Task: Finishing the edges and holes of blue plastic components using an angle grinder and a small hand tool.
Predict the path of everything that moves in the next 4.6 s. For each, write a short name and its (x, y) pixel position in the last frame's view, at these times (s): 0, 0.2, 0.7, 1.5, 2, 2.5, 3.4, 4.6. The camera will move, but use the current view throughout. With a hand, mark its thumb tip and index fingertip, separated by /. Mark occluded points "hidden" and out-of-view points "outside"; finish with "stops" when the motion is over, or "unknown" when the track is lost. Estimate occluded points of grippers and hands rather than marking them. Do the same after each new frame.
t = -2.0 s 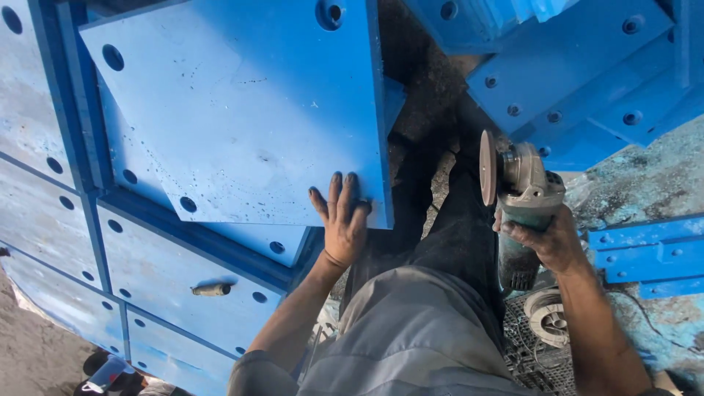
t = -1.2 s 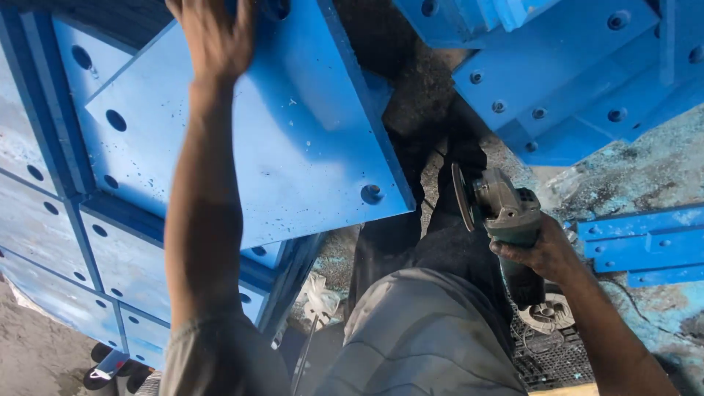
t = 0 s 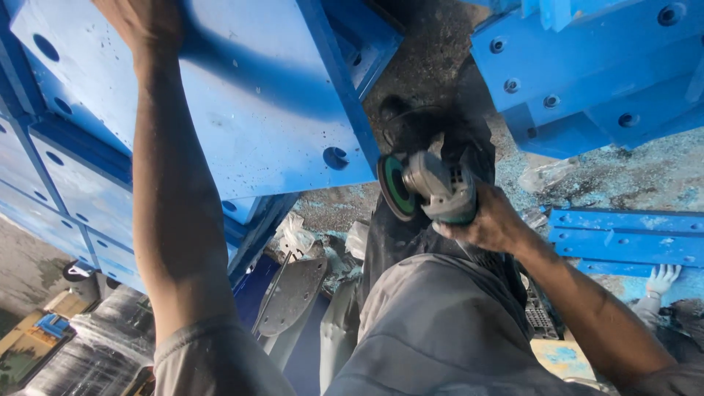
angle grinder: (445, 200) (434, 205) (464, 199) (395, 103) (396, 100) (395, 98) (348, 1) outside
blue plastic plate with corner holes: (215, 77) (220, 77) (227, 83) (193, 69) (181, 45) (171, 38) (173, 37) (177, 35)
right hand: (438, 227)/(442, 191) (435, 237)/(437, 196) (456, 228)/(460, 185) (386, 138)/(394, 98) (384, 131)/(389, 79) (381, 127)/(391, 71) (327, 34)/outside (330, 1)/outside

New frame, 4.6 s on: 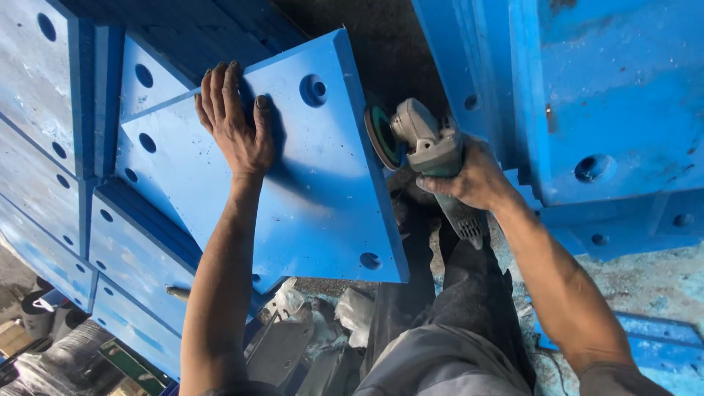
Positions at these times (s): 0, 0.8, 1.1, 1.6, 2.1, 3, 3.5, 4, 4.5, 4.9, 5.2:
angle grinder: (436, 160) (476, 299) (504, 325) (488, 225) (478, 148) (583, 362) (570, 340) (540, 324) (539, 325) (511, 317) (479, 301)
blue plastic plate with corner holes: (280, 165) (273, 149) (286, 144) (309, 201) (305, 193) (333, 159) (313, 166) (296, 172) (282, 177) (286, 187) (278, 175)
left hand: (263, 96)/(235, 62) (244, 70)/(214, 41) (296, 120)/(262, 91) (379, 280)/(358, 255) (388, 286)/(361, 257) (455, 220)/(459, 198) unknown
right hand: (416, 173)/(426, 120) (461, 323)/(463, 277) (490, 354)/(498, 313) (476, 253)/(473, 203) (452, 160)/(459, 132) (562, 373)/(563, 336) (546, 353)/(545, 308) (521, 346)/(521, 320) (522, 344)/(521, 313) (499, 342)/(504, 303) (473, 327)/(479, 286)

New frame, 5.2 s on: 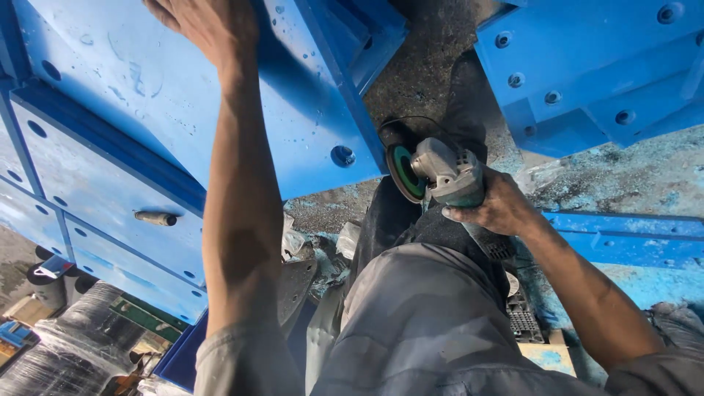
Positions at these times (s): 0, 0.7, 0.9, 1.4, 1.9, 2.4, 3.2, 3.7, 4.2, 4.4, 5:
angle grinder: (454, 187) (417, 88) (409, 79) outside outside outside outside outside (461, 162) (472, 184) (416, 202)
blue plastic plate with corner holes: (215, 66) (208, 17) (201, 6) outside outside outside outside (191, 2) (195, 31) (196, 44) (196, 44)
right hand: (448, 215)/(454, 173) (409, 120)/(411, 78) (401, 107)/(399, 74) (363, 35)/(366, 3) outside outside outside (376, 38)/outside (447, 194)/(454, 151) (459, 214)/(465, 171) (411, 211)/(419, 174)

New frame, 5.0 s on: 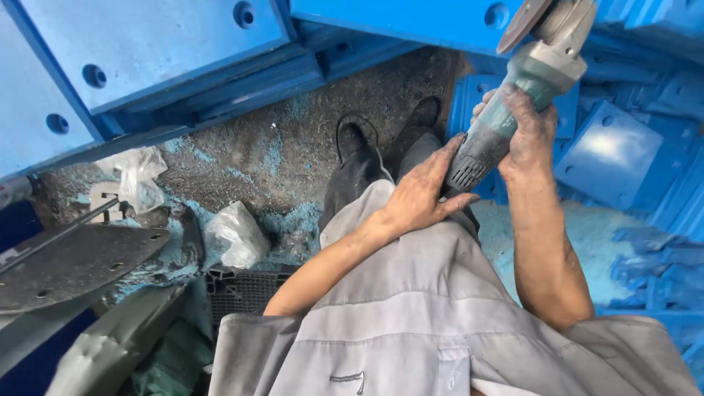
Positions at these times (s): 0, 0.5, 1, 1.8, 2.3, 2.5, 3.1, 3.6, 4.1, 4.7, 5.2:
angle grinder: (515, 97) (550, 137) (630, 201) (615, 165) (297, 29) (153, 35) (1, 32) (47, 0) outside outside outside
blue plastic plate with corner holes: (407, 17) (407, 17) (407, 17) (407, 17) (407, 17) (407, 17) (407, 17) (407, 17) outside outside outside
left hand: (475, 204)/(457, 138) (393, 63)/(375, 54) (543, 117)/(547, 103) (481, 81)/(487, 83) (340, 150)/(315, 98) (267, 143)/(231, 114) (123, 105)/(134, 91) (146, 69)/(101, 69) (167, 33)/(114, 54) (293, 56)/(321, 60) outside/(433, 8)
right hand: (510, 100)/(506, 91) (566, 132)/(560, 122) (659, 202)/(638, 189) (651, 160)/(625, 142) (372, 14)/(364, 7) (226, 15)/(233, 19) (65, 41)/(90, 52) outside outside outside outside

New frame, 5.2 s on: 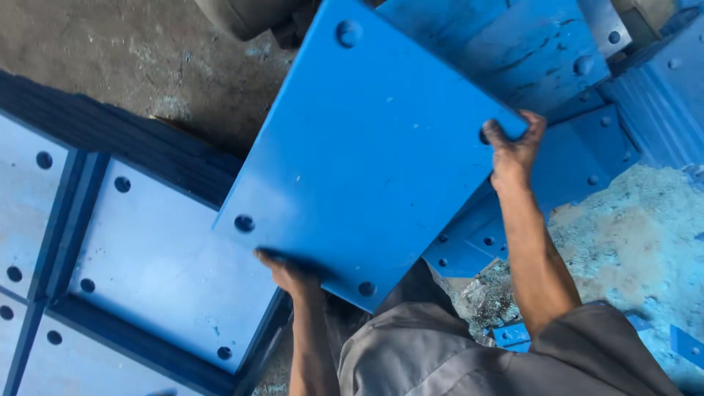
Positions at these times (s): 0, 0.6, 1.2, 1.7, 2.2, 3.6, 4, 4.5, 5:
blue plastic plate with corner holes: (368, 160) (452, 76) (331, 35) stops
scuffed blue plastic plate with corner holes: (93, 369) (93, 369) (93, 369) (93, 369) (93, 369) outside outside outside outside
small deburring hand tool: outside outside outside outside outside hidden (201, 267) (229, 253) (231, 294)
left hand: (270, 252)/(274, 250) (396, 158)/(360, 160) (217, 386)/(202, 385) outside outside outside outside outside outside
right hand: (485, 123)/(516, 110) (543, 82)/(575, 59) (264, 247)/(252, 238) outside outside (95, 330)/(81, 327) (204, 280)/(187, 278) (231, 293)/(222, 259) (230, 307)/(216, 303)

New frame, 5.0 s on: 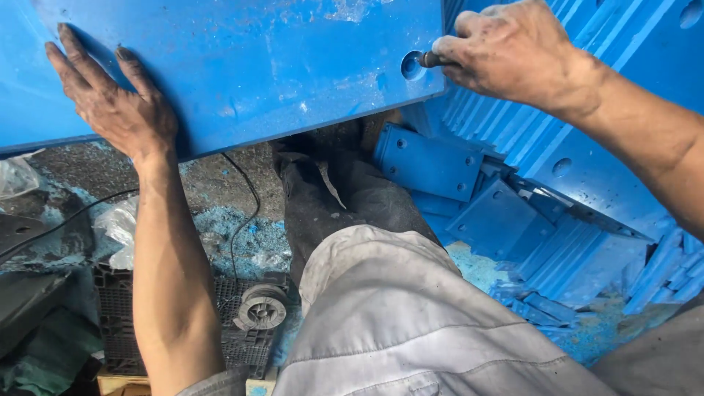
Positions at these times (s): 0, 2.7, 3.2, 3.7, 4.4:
scuffed blue plastic plate with corner holes: (264, 49) outside outside outside outside
small deburring hand tool: (438, 58) hidden hidden hidden outside
left hand: (124, 68)/(65, 37) (194, 69)/(139, 41) (203, 62)/(149, 33) (205, 70)/(144, 39) (247, 81)/(189, 48)

